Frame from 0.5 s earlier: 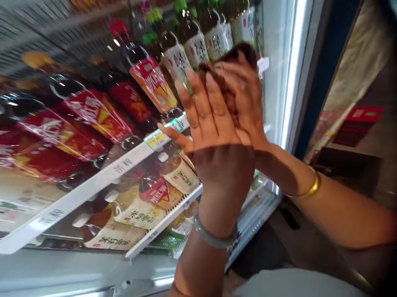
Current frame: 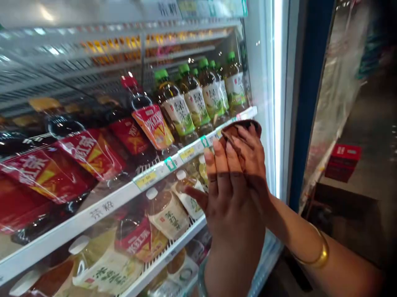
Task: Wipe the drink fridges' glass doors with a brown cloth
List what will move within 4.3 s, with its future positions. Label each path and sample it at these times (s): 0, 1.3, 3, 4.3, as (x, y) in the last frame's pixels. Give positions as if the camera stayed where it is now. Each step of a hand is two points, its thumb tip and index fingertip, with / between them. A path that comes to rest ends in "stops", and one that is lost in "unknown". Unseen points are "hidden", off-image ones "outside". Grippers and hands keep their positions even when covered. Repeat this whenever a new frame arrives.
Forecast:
brown cloth: (241, 136) (282, 125) (291, 122) (280, 165)
left hand: (235, 182)/(229, 149) (294, 153)/(288, 124) (301, 152)/(299, 130) (285, 192)/(283, 173)
right hand: (231, 160)/(231, 138) (278, 144)/(279, 125) (288, 143)/(284, 128) (278, 180)/(274, 170)

